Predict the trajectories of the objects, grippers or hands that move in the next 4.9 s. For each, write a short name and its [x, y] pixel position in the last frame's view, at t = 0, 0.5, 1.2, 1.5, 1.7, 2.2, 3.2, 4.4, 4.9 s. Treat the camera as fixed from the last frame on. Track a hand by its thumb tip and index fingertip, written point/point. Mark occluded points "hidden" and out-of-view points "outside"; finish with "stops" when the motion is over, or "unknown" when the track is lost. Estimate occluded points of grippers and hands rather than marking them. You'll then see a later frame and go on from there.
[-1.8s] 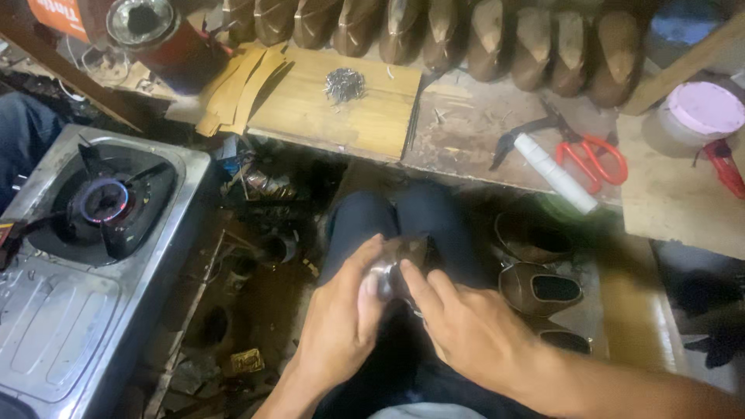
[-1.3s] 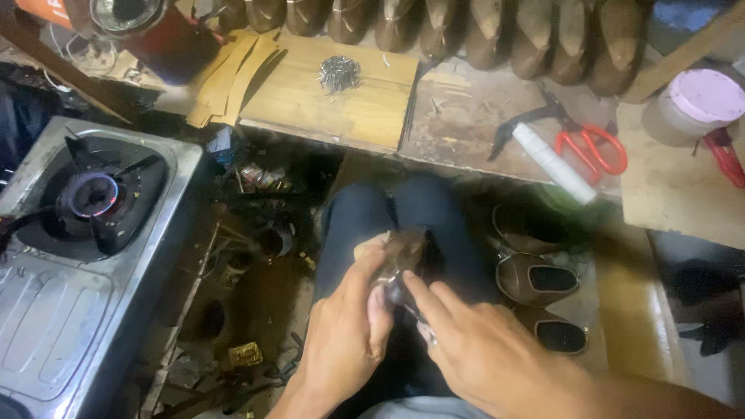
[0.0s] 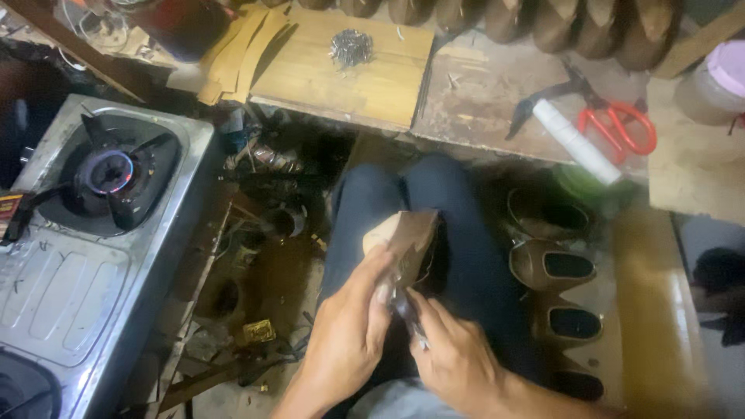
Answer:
brown leather shoe on a last: [400, 254] [403, 258] [400, 255] [397, 252] [398, 250] [388, 246] [426, 247] [425, 260] [426, 262]
lasting pliers with white-wrapped handles: [412, 320] [432, 345] [415, 347] [418, 324] [404, 317] [398, 295] hidden hidden hidden
hammer with white handle: [563, 130] [563, 130] [563, 130] [563, 130] [563, 130] [563, 130] [555, 112] [509, 208] [650, 145]
left hand: [381, 297]/[384, 257] [386, 321]/[389, 275] [375, 314]/[385, 271] [376, 309]/[383, 273] [372, 294]/[374, 264] [354, 268]/[358, 246] [443, 194]/[442, 173] [415, 170]/[437, 189] [415, 171]/[437, 190]
right hand: [415, 334]/[410, 291] [433, 358]/[425, 365] [414, 357]/[397, 362] [413, 337]/[418, 331] [405, 329]/[409, 322] [386, 303]/[396, 302] [551, 133]/[560, 104] [493, 245]/[491, 219] [595, 218]/[591, 179]

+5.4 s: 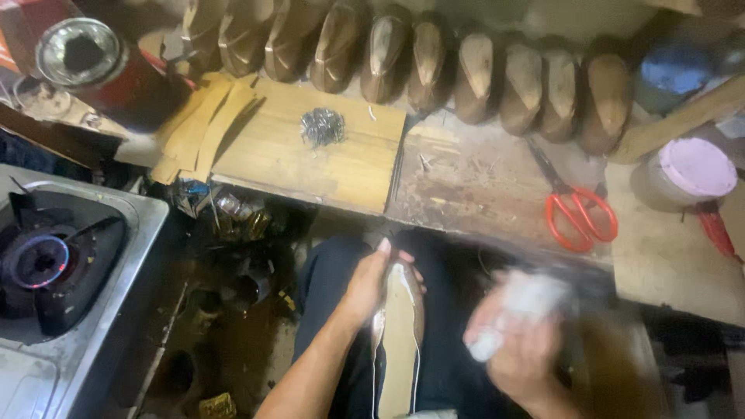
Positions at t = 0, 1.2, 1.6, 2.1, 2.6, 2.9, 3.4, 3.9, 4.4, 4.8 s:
brown leather shoe on a last: [398, 340] [397, 342] [397, 342] [388, 362] [385, 370] [377, 346] [373, 337] [373, 344] [388, 343] [373, 345]
hammer with white handle: [530, 298] [446, 310] [452, 312] [461, 356] [472, 322] [512, 204] [520, 203] stops
left hand: [384, 243]/[411, 262] [379, 242]/[410, 260] [378, 241]/[411, 259] [357, 276]/[395, 301] [349, 289]/[389, 310] [336, 262]/[381, 285] [336, 265]/[381, 292] [332, 270]/[370, 273] [311, 258]/[345, 242] [300, 268]/[351, 250]
right hand: [494, 303]/[485, 257] [455, 322]/[454, 303] [447, 322]/[458, 298] [455, 377]/[459, 338] [470, 340]/[463, 313] [515, 227]/[523, 193] [407, 385]/[405, 365] [437, 404]/[434, 385] [417, 401]/[412, 382] [411, 405]/[405, 386]

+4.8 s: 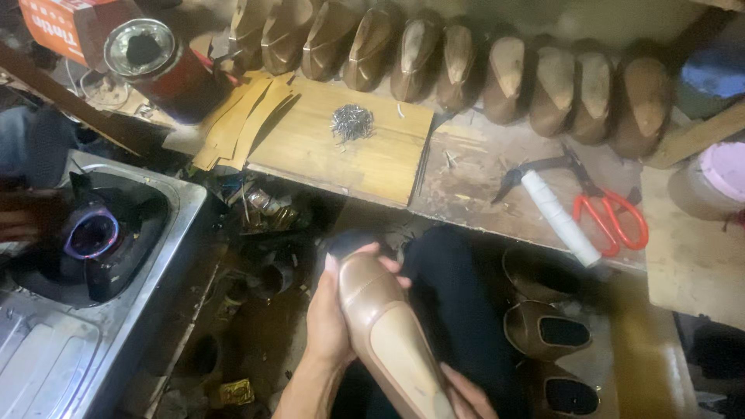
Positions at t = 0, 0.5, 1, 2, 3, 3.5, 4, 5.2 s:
brown leather shoe on a last: [393, 340] [422, 389] [408, 378] [416, 382] [410, 367] [418, 377] [413, 378] [406, 368]
lasting pliers with white-wrapped handles: hidden hidden hidden hidden hidden outside outside [483, 338]
left hand: [327, 257]/[376, 244] [390, 335]/[398, 289] [393, 379]/[408, 289] [426, 354]/[418, 282] [394, 324]/[395, 276] [424, 348]/[409, 279] [419, 348]/[403, 280] [406, 325]/[390, 267]
right hand: [428, 406]/[423, 386] [433, 415]/[441, 342] [421, 352]/[414, 305] [446, 338]/[438, 309] outside/[455, 407] outside outside/[483, 402] [472, 348]/[478, 341]

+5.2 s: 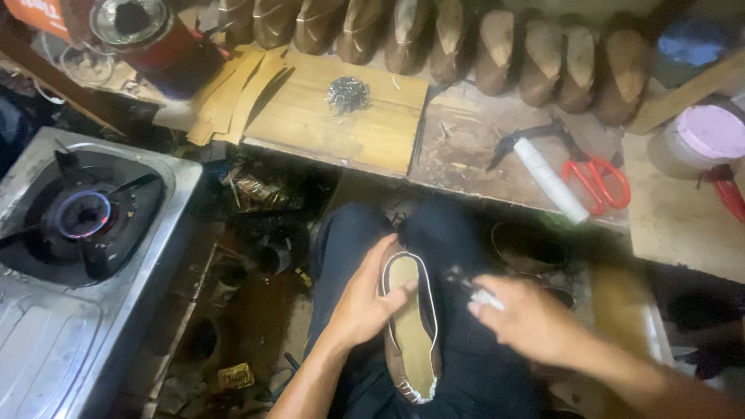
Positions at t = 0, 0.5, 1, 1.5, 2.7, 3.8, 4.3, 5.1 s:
brown leather shoe on a last: [411, 327] [410, 321] [410, 319] [452, 328] [445, 335] [441, 337] [430, 341] [441, 348]
lasting pliers with white-wrapped handles: [481, 297] [425, 153] [465, 297] [516, 317] [488, 321] [492, 335] [470, 375] [478, 372]
left hand: [409, 287]/[391, 234] [409, 286]/[390, 235] [412, 282]/[392, 235] [463, 316]/[447, 254] [455, 311]/[442, 254] [448, 312]/[440, 257] [412, 316]/[421, 270] [427, 332]/[434, 287]
right hand: [471, 306]/[476, 300] [430, 167]/[427, 161] [462, 303]/[457, 307] [512, 329]/[510, 340] [493, 331]/[481, 317] [506, 356]/[482, 316] [478, 393]/[459, 371] [467, 374]/[455, 366]

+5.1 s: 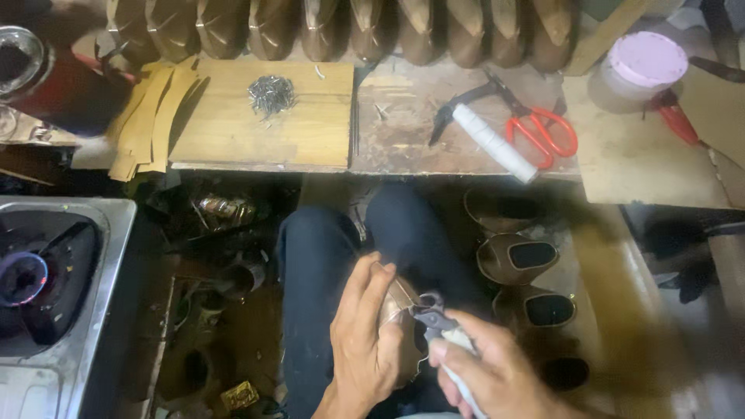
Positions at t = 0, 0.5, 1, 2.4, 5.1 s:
brown leather shoe on a last: [402, 328] [415, 328] [401, 318] [400, 306] [227, 205]
lasting pliers with white-wrapped handles: [449, 342] [465, 335] [445, 317] [461, 307] [386, 292]
left hand: [387, 316]/[386, 269] [416, 326]/[398, 262] [395, 306]/[379, 250] [370, 310]/[354, 255] [221, 282]/[174, 215]
right hand: [437, 348]/[428, 340] [461, 351]/[443, 334] [435, 326]/[444, 339] [450, 316]/[448, 327] [392, 289]/[396, 280]

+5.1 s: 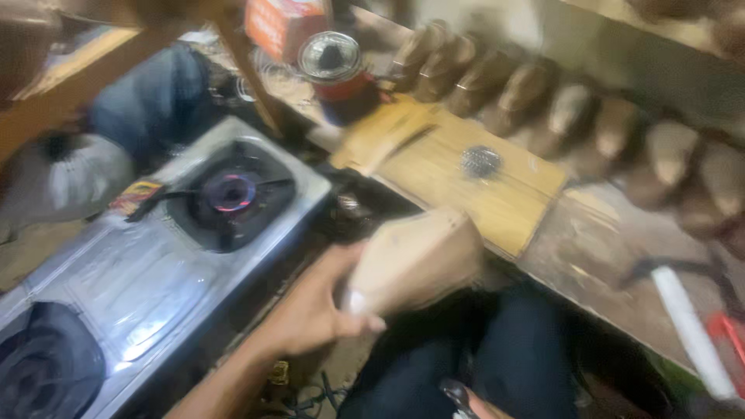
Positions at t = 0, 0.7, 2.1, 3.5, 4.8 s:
brown leather shoe on a last: [413, 263] [514, 367] [512, 361] [510, 368] [511, 360]
lasting pliers with white-wrapped handles: [461, 403] outside [514, 412] [545, 409] [532, 397]
left hand: [373, 324]/[368, 245] [457, 401]/[470, 364] [488, 372]/[509, 342] [504, 381]/[516, 345] [498, 371]/[507, 329]
right hand: [471, 407]/[477, 398] outside/[497, 416] outside/[505, 411] outside/[547, 410] [526, 405]/[537, 408]

